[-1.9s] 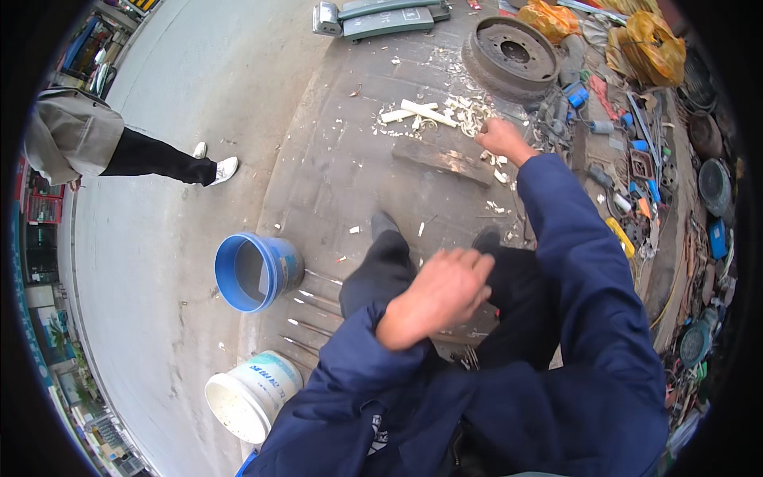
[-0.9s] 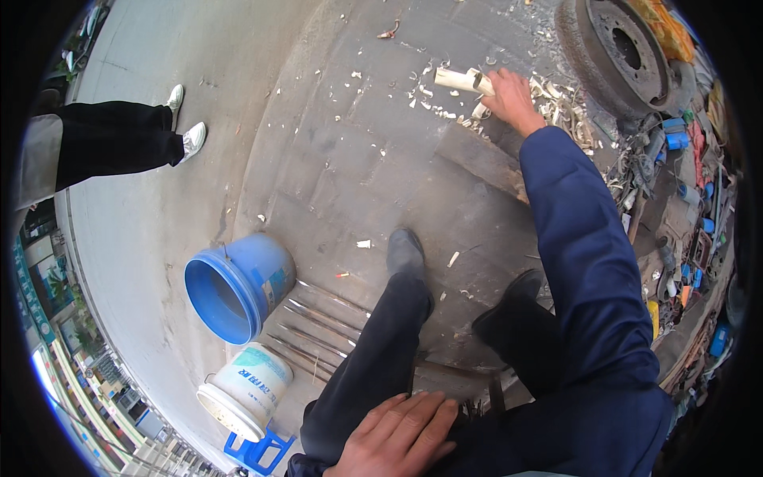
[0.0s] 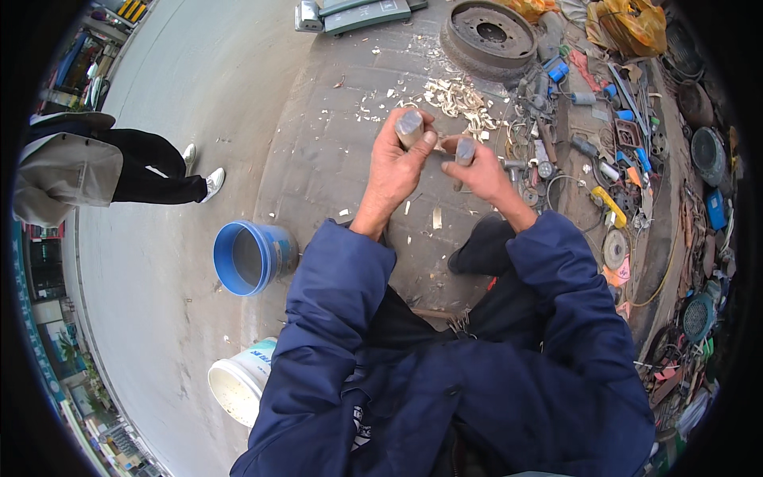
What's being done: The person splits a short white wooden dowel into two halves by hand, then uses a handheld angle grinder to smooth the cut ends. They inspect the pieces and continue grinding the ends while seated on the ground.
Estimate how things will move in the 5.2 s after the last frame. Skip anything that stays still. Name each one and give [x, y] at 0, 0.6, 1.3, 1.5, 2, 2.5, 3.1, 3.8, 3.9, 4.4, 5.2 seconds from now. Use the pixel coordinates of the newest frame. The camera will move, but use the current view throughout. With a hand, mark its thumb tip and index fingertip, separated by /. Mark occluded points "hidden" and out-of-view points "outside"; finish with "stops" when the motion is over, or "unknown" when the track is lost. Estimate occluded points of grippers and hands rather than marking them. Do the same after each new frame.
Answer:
pale wooden dowel: [410, 128] [442, 136] [430, 133] [429, 137] [461, 130] [444, 141] [439, 164] [442, 159] [442, 158] [440, 157] [430, 156]
pale wooden dowel: [464, 155] [467, 134] [448, 141] [448, 144] [478, 139] [469, 146] [490, 135] [497, 129] [500, 128] [489, 132] [480, 137]
left hand: [434, 135]/[429, 121] [454, 162]/[448, 126] [456, 157]/[440, 131] [449, 157]/[436, 132] [461, 201]/[490, 179] [460, 165]/[459, 156] [460, 182]/[456, 179] [461, 170]/[463, 169] [462, 171]/[463, 169] [462, 164]/[465, 170] [445, 162]/[448, 171]
right hand: [444, 164]/[444, 144] [450, 143]/[443, 126] [459, 150]/[442, 131] [466, 134]/[436, 160] [466, 129]/[452, 136] [461, 124]/[449, 123] [493, 100]/[486, 111] [487, 104]/[489, 125] [491, 103]/[493, 123] [484, 111]/[480, 126] [474, 121]/[464, 137]

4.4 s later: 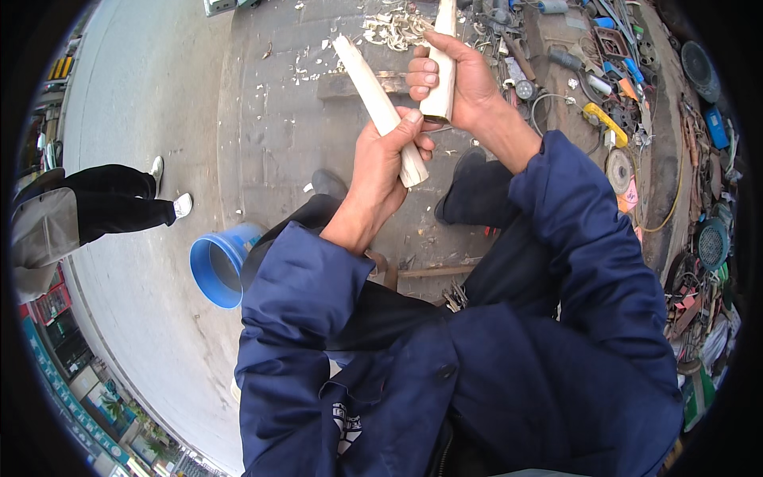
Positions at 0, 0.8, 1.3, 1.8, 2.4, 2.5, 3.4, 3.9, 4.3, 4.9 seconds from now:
pale wooden dowel: [379, 110] [368, 111] [341, 103] [338, 95] [335, 91] [334, 91] [376, 104] [278, 93] [238, 74] [274, 70]
pale wooden dowel: [441, 60] [431, 70] [397, 47] [458, 54] [473, 48] [475, 50] [437, 50] [337, 12] [295, 78] [338, 100]
left hand: [413, 111]/[421, 115] [392, 111]/[399, 122] [369, 102]/[374, 109] [384, 101]/[376, 103] [375, 97]/[372, 101] [374, 96]/[370, 99] [418, 106]/[418, 103] [314, 75]/[317, 73] [271, 59]/[277, 62] [312, 69]/[318, 67]
right hand: [429, 33]/[428, 54] [419, 49]/[411, 73] [396, 87]/[409, 83] [439, 24]/[445, 56] [453, 14]/[471, 42] [455, 14]/[476, 45] [419, 18]/[431, 41] [354, 40]/[336, 49] [333, 94]/[326, 107] [331, 100]/[339, 133]

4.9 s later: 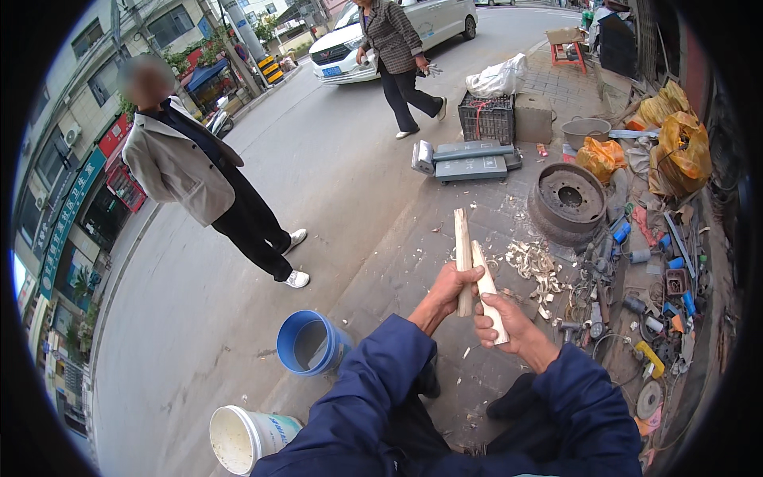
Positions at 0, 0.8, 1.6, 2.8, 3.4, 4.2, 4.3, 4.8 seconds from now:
pale wooden dowel: [464, 256] [473, 252] [488, 312] [506, 295] [533, 265] [571, 259] [576, 255] [555, 258]
pale wooden dowel: [489, 293] [494, 320] [455, 278] [464, 240] [505, 268] [535, 275] [538, 277] [527, 265]
left hand: [483, 269]/[484, 269] [487, 254]/[491, 264] [438, 228]/[442, 243] [484, 267]/[479, 270] [499, 301]/[493, 284] [534, 304]/[533, 297] [537, 306]/[537, 310] [525, 285]/[526, 313]
right hand: [486, 291]/[480, 311] [482, 309]/[487, 320] [472, 315]/[478, 324] [493, 287]/[495, 297] [515, 261]/[515, 258] [559, 242]/[551, 243] [569, 237]/[563, 238] [545, 251]/[540, 262]

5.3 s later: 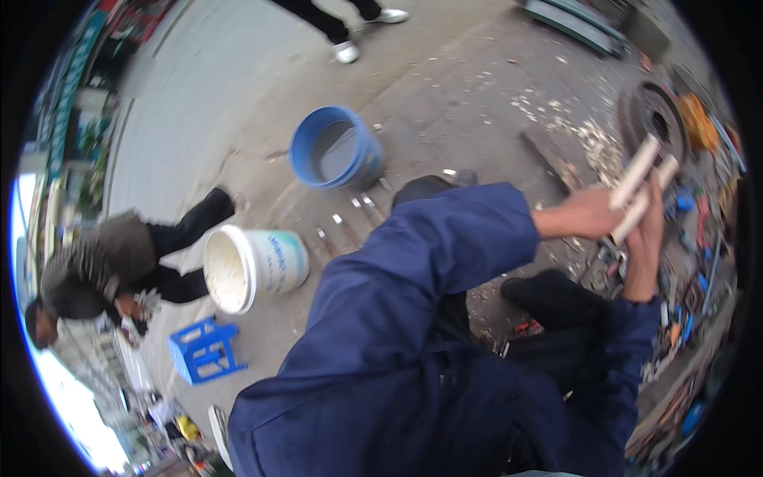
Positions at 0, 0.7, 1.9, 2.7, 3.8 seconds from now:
pale wooden dowel: [644, 200] [624, 189] [607, 187] [609, 184] [602, 169]
pale wooden dowel: [633, 173] [612, 180] [601, 178] [602, 175] [586, 156]
left hand: [618, 211]/[610, 208] [614, 200]/[612, 207] [609, 178]/[615, 197] [606, 183]/[609, 200] [596, 153]/[605, 166]
right hand: [652, 172]/[633, 169] [641, 168]/[616, 159] [616, 167]/[601, 173] [615, 166]/[596, 173] [613, 167]/[596, 163]

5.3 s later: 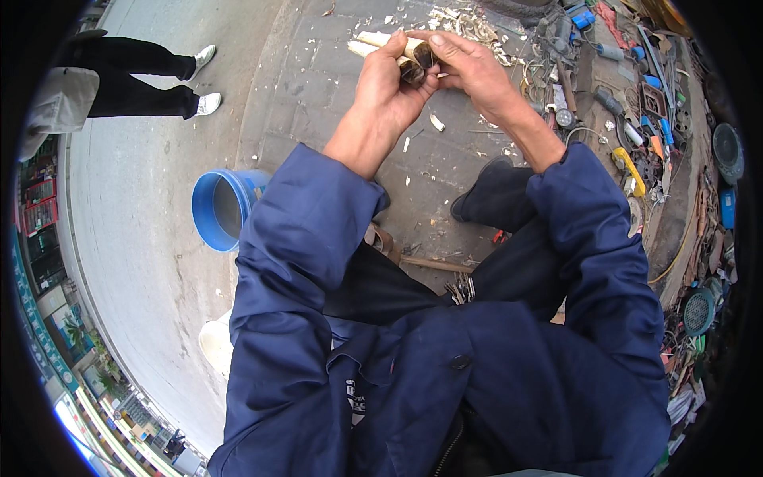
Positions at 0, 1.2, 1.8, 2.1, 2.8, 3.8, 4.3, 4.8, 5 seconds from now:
pale wooden dowel: [403, 47] [400, 38] [403, 41] [407, 25] [549, 19] [452, 104] [465, 112] [464, 123] [466, 120]
pale wooden dowel: [384, 58] [342, 51] [351, 48] [366, 40] [335, 30] [353, 120] stops
left hand: [396, 32]/[420, 39] [380, 31]/[384, 36] [379, 33]/[393, 38] [352, 32]/[400, 34] [340, 36]/[346, 50] [456, 117]/[460, 95] [467, 129]/[464, 122] [469, 132]/[467, 127] [470, 126]/[465, 129]
right hand: [429, 40]/[408, 39] [458, 24]/[434, 51] [438, 38]/[429, 39] [454, 30]/[442, 26] [571, 24]/[553, 15] [476, 109]/[471, 101] [476, 113]/[477, 106] [504, 126]/[500, 129] [582, 240]/[578, 244]

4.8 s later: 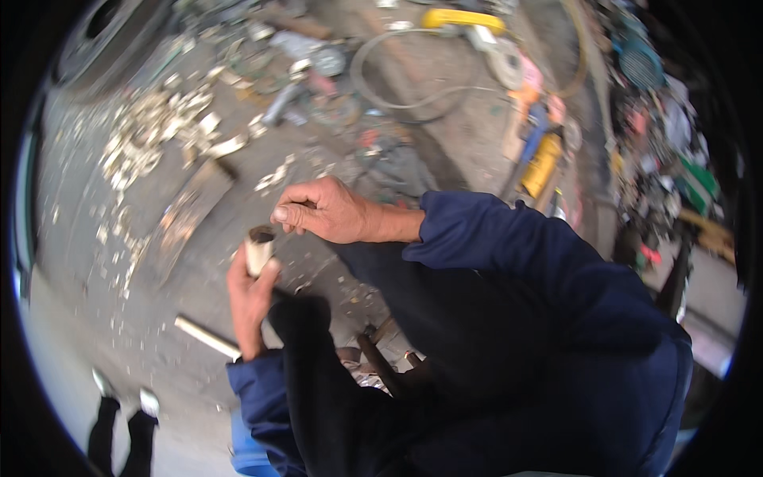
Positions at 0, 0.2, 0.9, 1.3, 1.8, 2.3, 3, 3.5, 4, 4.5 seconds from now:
pale wooden dowel: [259, 252] [255, 242] [254, 244] [284, 226] [263, 238] [255, 223] [250, 219] [256, 212] stops
yellow angle grinder: [542, 165] [542, 165] [555, 161] [440, 103] [232, 192] [244, 184] [235, 198] [239, 190] stops
left hand: [274, 258]/[266, 244] [266, 247]/[266, 244] [265, 240]/[263, 232] [311, 234]/[300, 219] [277, 232]/[259, 217] [280, 222]/[272, 208] [277, 225]/[272, 214] [285, 217]/[274, 206] stops
right hand: [287, 217]/[289, 215] [493, 163]/[490, 166] [547, 161]/[544, 165] [443, 140]/[447, 117] [263, 211]/[265, 185] [270, 179]/[271, 154] [304, 202]/[272, 182] [309, 198]/[278, 177] [311, 196]/[281, 177] [315, 193]/[282, 177]

